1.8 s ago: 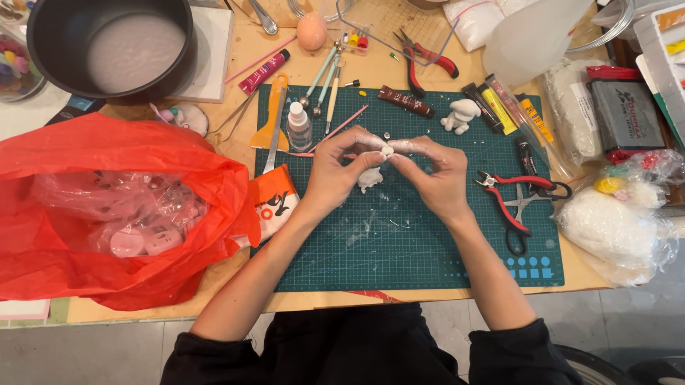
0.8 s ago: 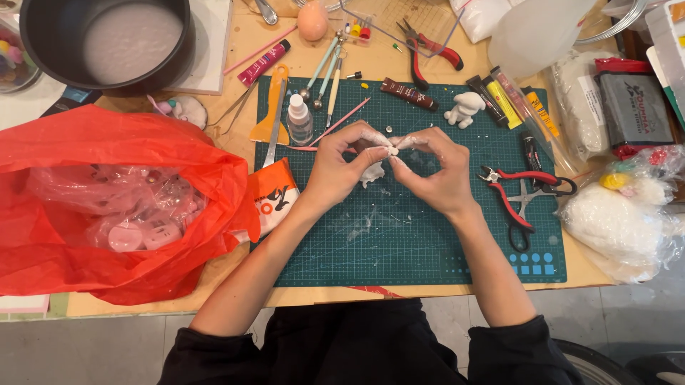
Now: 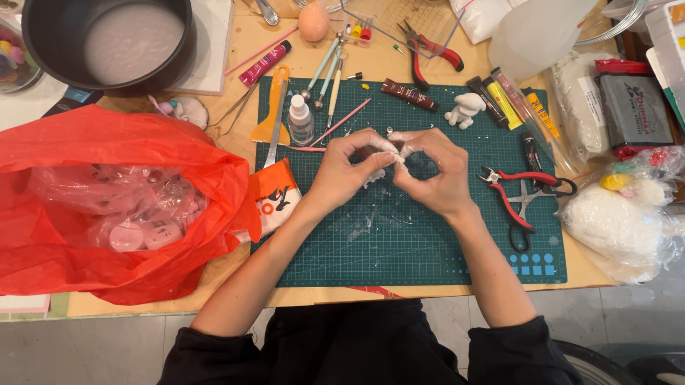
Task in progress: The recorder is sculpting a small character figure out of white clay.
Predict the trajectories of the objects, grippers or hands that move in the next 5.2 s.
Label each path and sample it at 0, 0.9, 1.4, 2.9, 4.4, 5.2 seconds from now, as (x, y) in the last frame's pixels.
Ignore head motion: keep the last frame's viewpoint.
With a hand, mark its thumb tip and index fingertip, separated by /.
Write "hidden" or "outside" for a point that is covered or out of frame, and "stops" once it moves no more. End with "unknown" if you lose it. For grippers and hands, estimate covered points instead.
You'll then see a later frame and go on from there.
small white clay figure piece: (398, 157) (390, 146) (390, 145) (390, 144) (389, 148) (358, 119)
left hand: (392, 157)/(393, 156) (382, 147)/(384, 149) (384, 147)/(383, 148) (383, 148)/(387, 138) (382, 151)/(385, 141) (350, 126)/(358, 110)
right hand: (397, 165)/(403, 154) (394, 164)/(401, 136) (398, 152)/(393, 144) (396, 150)/(387, 143) (397, 147)/(383, 149) (419, 164)/(414, 147)

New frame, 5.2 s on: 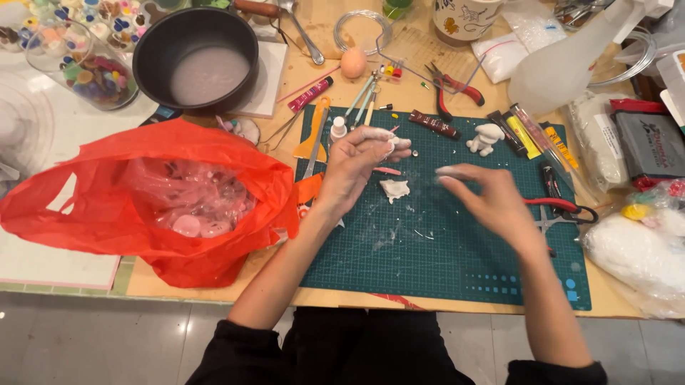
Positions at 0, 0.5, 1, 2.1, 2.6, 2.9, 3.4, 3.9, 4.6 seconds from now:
small white clay figure piece: (392, 142) (395, 146) (398, 150) (396, 150) (394, 146) (398, 152) (411, 159) (405, 148) (398, 135)
black-handled scissors: (547, 224) (547, 224) (547, 224) (549, 238) (543, 244) (536, 248) (543, 249) (508, 204) (418, 183)
left hand: (385, 147)/(392, 135) (389, 150)/(400, 139) (393, 153)/(401, 146) (392, 152)/(399, 140) (387, 148)/(395, 139) (392, 153)/(398, 144) (406, 163)/(410, 153) (400, 151)/(403, 142) (391, 139)/(392, 129)
right hand: (445, 183)/(441, 169) (546, 258)/(568, 234) (541, 247)/(556, 238) (576, 255)/(570, 229) (578, 268)/(575, 244) (573, 266)/(567, 236) (582, 271)/(572, 232) (487, 233)/(484, 220) (405, 203)/(411, 205)

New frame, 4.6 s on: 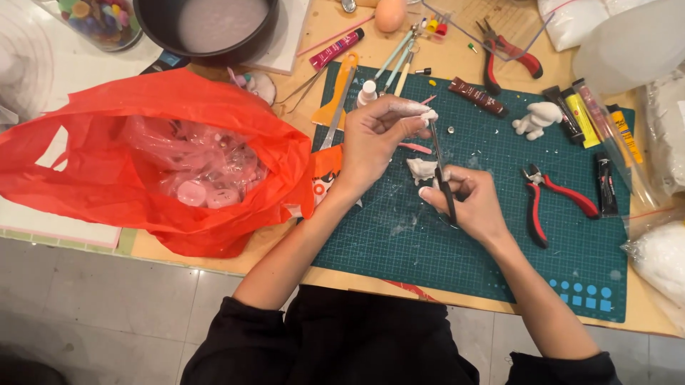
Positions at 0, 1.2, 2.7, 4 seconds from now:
small white clay figure piece: (429, 117) (432, 126) (461, 165) (459, 167)
black-handled scissors: (442, 171) (443, 182) (505, 149) (507, 154)
left hand: (420, 120)/(423, 108) (423, 127)/(428, 117) (452, 164)/(458, 156) (449, 177)/(458, 159)
right hand: (425, 192)/(431, 194) (423, 193)/(428, 197) (480, 160)/(462, 176) (469, 167)/(462, 177)

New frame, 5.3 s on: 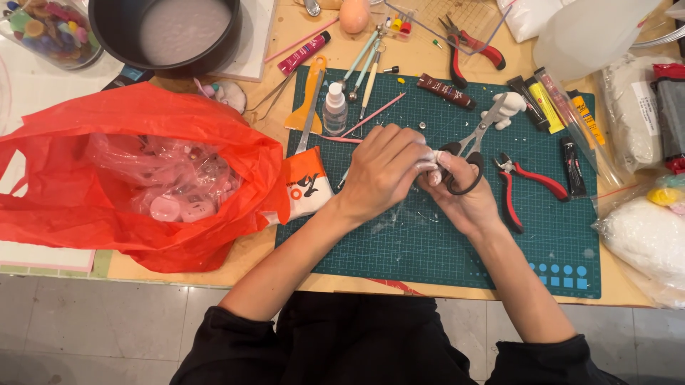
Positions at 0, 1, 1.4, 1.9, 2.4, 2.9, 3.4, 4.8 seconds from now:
small white clay figure piece: (436, 157) (434, 158) (424, 146) (412, 133) (409, 144) (410, 147) (409, 149) (409, 143)
black-handled scissors: (475, 141) (478, 140) (465, 150) (441, 175) (442, 178) (442, 179) (444, 180) (464, 225)
left hand: (423, 167)/(426, 152) (425, 166)/(423, 155) (416, 152)/(417, 144) (401, 139)/(404, 132) (401, 149)/(403, 143) (402, 150)/(404, 148) (401, 151)/(402, 149) (398, 141)/(400, 142)
right hand: (447, 155)/(441, 178) (442, 155)/(437, 169) (459, 157)/(432, 174) (432, 205)/(448, 202) (436, 207)/(467, 202) (437, 209)/(459, 208) (438, 208)/(480, 199) (422, 148)/(413, 128)

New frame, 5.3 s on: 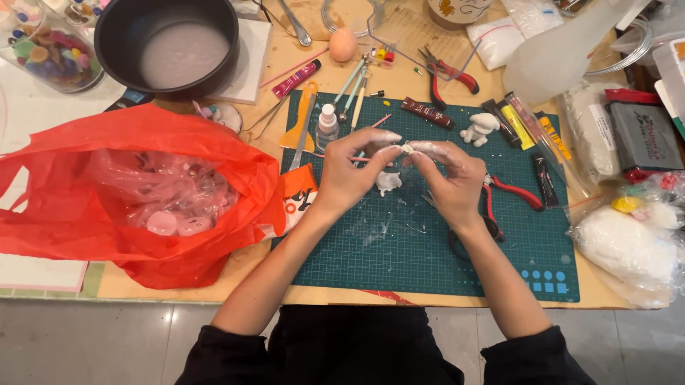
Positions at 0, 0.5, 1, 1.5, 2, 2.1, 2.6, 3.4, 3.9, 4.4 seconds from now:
small white clay figure piece: (407, 149) (407, 155) (407, 156) (406, 157) (408, 157) (411, 159) (414, 158) (409, 165) (406, 166) (409, 159)
left hand: (396, 152)/(395, 138) (399, 159)/(400, 151) (399, 159)/(400, 152) (396, 161)/(398, 154) (397, 161)/(400, 152) (397, 165)/(402, 152) (398, 165)/(400, 155) (397, 169)/(396, 161) (393, 171)/(394, 163) (393, 164)/(394, 151)
right hand: (414, 157)/(412, 146) (412, 163)/(413, 150) (410, 165)/(411, 153) (409, 167)/(411, 154) (423, 159)/(414, 146) (422, 160)/(411, 150) (421, 162)/(414, 154) (417, 171)/(410, 162) (415, 171)/(404, 165) (419, 162)/(407, 162)

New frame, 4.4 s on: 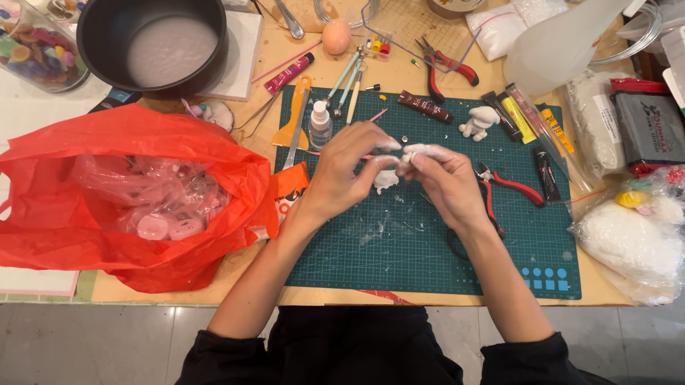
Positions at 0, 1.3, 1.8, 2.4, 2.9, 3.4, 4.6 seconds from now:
small white clay figure piece: (408, 155) (404, 158) (410, 159) (409, 167) (404, 169) (409, 161) (403, 165)
left hand: (390, 161)/(391, 149) (393, 164)/(398, 150) (397, 169)/(400, 155) (400, 171)/(406, 163) (395, 170)/(396, 167) (392, 162)/(397, 154) (392, 165)/(395, 156)
right hand: (418, 158)/(405, 158) (411, 165)/(407, 150) (415, 167)/(404, 159) (419, 168)/(406, 170) (413, 170)/(401, 173) (418, 165)/(407, 164) (409, 169)/(404, 161)

